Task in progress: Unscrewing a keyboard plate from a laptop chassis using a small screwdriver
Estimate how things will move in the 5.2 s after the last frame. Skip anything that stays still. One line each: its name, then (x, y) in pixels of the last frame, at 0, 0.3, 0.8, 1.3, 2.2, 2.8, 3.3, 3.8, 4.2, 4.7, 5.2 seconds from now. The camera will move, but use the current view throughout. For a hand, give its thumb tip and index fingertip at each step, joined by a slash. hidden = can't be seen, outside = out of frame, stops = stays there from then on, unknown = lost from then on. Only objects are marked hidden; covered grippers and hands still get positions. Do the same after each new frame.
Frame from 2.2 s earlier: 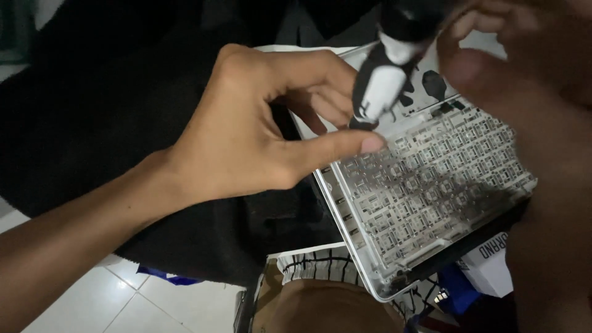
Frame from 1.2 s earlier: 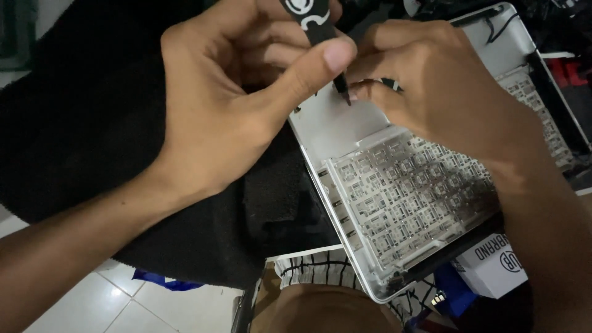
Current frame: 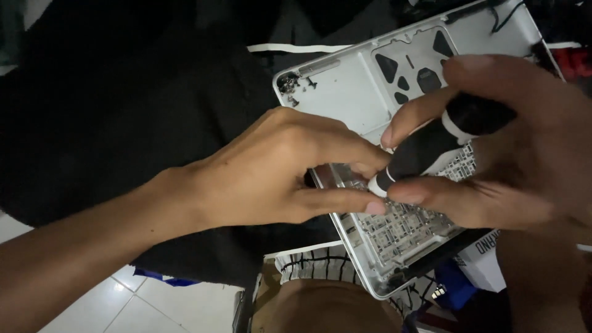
black and white screwdriver: (427, 150) (412, 153) (400, 156) (396, 179) (371, 185) (376, 189) (388, 191) (390, 176) (391, 179) (403, 173) (426, 171)
left hand: (379, 215)/(385, 179) (373, 200)/(373, 183) (368, 199)/(350, 186) (370, 206)/(355, 185) (359, 208)/(385, 182) (369, 209)/(364, 201) (378, 213)/(367, 188) (380, 217)/(398, 174) (382, 214)/(391, 177) (383, 212)/(359, 185) (379, 205)/(367, 188)
right hand: (407, 207)/(451, 61) (392, 207)/(421, 77) (378, 210)/(404, 92) (374, 218)/(382, 145) (345, 225)/(407, 146) (409, 233)/(414, 184) (438, 233)/(398, 198) (395, 216)/(395, 167) (410, 220)/(404, 176) (393, 222)/(467, 176) (459, 214)/(512, 152)

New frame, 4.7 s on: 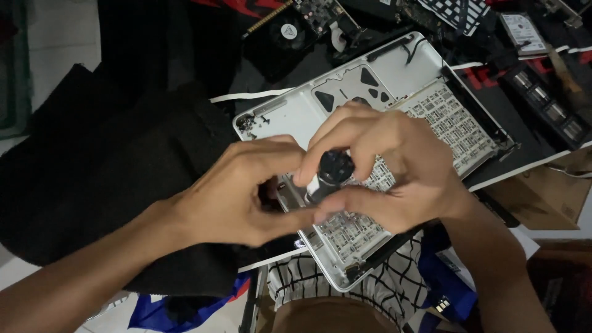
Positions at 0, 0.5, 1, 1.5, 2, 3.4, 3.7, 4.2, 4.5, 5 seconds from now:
black and white screwdriver: (327, 180) (337, 176) (315, 164) (316, 189) (327, 173) (327, 99) (308, 96) (312, 56) (329, 75) (358, 131)
left hand: (325, 215)/(303, 196) (321, 210)/(310, 198) (314, 204)/(297, 191) (315, 212)/(320, 194) (328, 209)/(302, 199) (336, 122)/(333, 107) (335, 131)/(321, 112) (333, 87)/(324, 40) (339, 121)/(324, 77) (368, 169)/(338, 166)
right hand: (320, 218)/(352, 174) (340, 198)/(352, 153) (339, 207)/(356, 171) (345, 227)/(343, 162) (332, 198)/(339, 161) (322, 100)/(323, 105) (323, 94)/(317, 93) (317, 89)/(312, 95) (316, 97)/(321, 97) (333, 106)/(304, 95)

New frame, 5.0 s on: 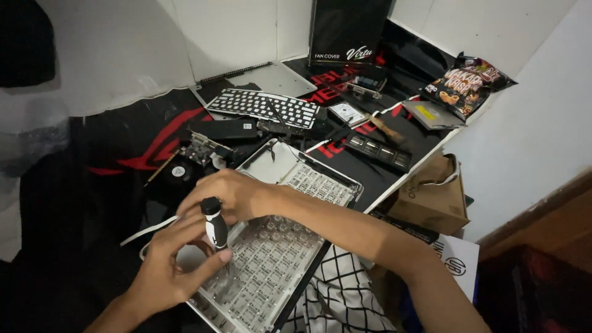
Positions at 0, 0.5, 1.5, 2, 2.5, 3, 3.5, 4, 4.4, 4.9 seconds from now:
black and white screwdriver: (216, 228) (225, 232) (209, 222) (209, 229) (222, 220) (226, 220) (230, 226) (228, 227) (231, 229) (240, 223)
left hand: (232, 252)/(212, 258) (238, 256)/(240, 242) (235, 240)/(236, 242) (230, 253)/(227, 245) (236, 253)/(234, 245) (240, 255)/(225, 258) (244, 261)/(238, 257) (244, 261)/(233, 265) (244, 263)/(232, 268) (243, 262)/(236, 263)
right hand: (219, 212)/(187, 215) (221, 193)/(189, 198) (197, 226)/(178, 213) (209, 246)/(202, 217) (220, 228)/(199, 192) (214, 248)/(188, 202) (227, 251)/(207, 194) (228, 254)/(208, 199) (228, 259)/(211, 198) (229, 244)/(211, 197)

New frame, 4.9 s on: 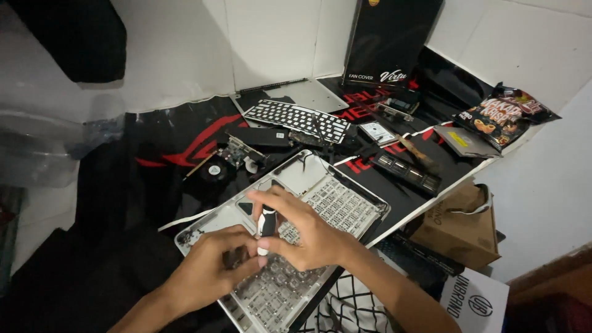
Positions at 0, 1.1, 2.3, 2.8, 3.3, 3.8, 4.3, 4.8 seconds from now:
black and white screwdriver: (267, 223) (264, 223) (250, 206) (252, 242) (261, 263) (261, 258) (257, 260) (255, 291)
left hand: (265, 261)/(258, 262) (262, 265)/(255, 263) (234, 234)/(227, 217) (239, 242)/(231, 219) stops
right hand: (257, 240)/(247, 194) (257, 241)/(255, 190) (250, 217)/(259, 171) (256, 246)/(257, 208) (269, 270)/(263, 230) (268, 269)/(267, 226) (264, 269)/(262, 227) (242, 329)/(273, 291)

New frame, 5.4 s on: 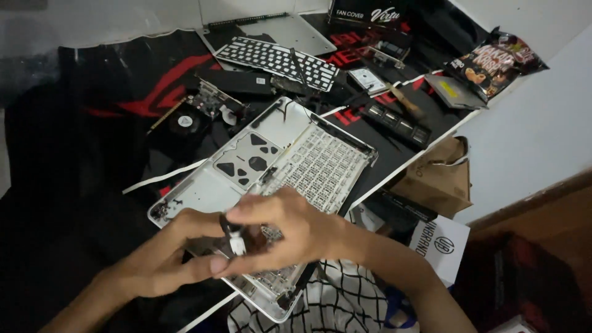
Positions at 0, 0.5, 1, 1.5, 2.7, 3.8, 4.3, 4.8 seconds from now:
black and white screwdriver: (235, 239) (243, 239) (249, 232) (240, 246) (239, 229) (245, 228) (240, 228) (247, 233)
black cloth: (65, 264) (65, 264) (65, 264) (65, 264) (65, 264) (65, 264) (65, 264) outside
left hand: (226, 259)/(230, 265) (239, 272)/(248, 261) (236, 269)/(255, 253) (241, 280)/(242, 268) (253, 272)/(252, 251) (252, 268)/(234, 256) (244, 262)/(232, 242) (45, 314)/(52, 251)
right hand: (223, 270)/(234, 220) (237, 279)/(246, 217) (232, 277)/(256, 208) (240, 276)/(241, 248) (244, 254)/(243, 208) (250, 254)/(247, 204) (244, 248)/(247, 205) (248, 253)/(246, 211)

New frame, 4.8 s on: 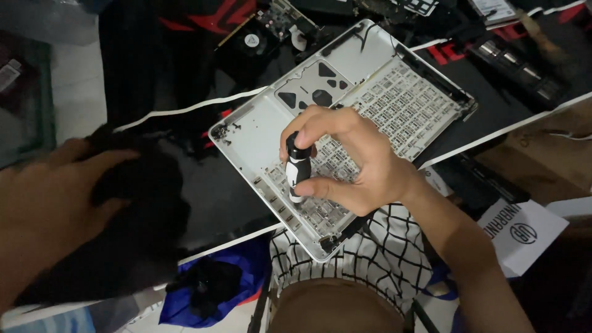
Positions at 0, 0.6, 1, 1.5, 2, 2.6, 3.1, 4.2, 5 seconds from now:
black and white screwdriver: (298, 168) (297, 165) (299, 160) (298, 166) (287, 155) (229, 73) (160, 13) hidden hidden
black cloth: (125, 217) (83, 230) stops
left hand: (128, 202)/(132, 152) (234, 140)/(225, 92) (285, 172)/(286, 163) (290, 201)/(279, 188) (285, 201)/(296, 187) (260, 119)/(263, 97) (183, 29)/(198, 23) (224, 18)/(199, 36) (247, 33)/(251, 45)
right hand: (296, 190)/(301, 144) (295, 189)/(300, 142) (291, 194)/(304, 133) (302, 185)/(303, 138) (310, 160)/(296, 113) (270, 154)/(269, 140) (248, 76)/(254, 78) (253, 114)/(247, 117) (257, 115)/(250, 115)

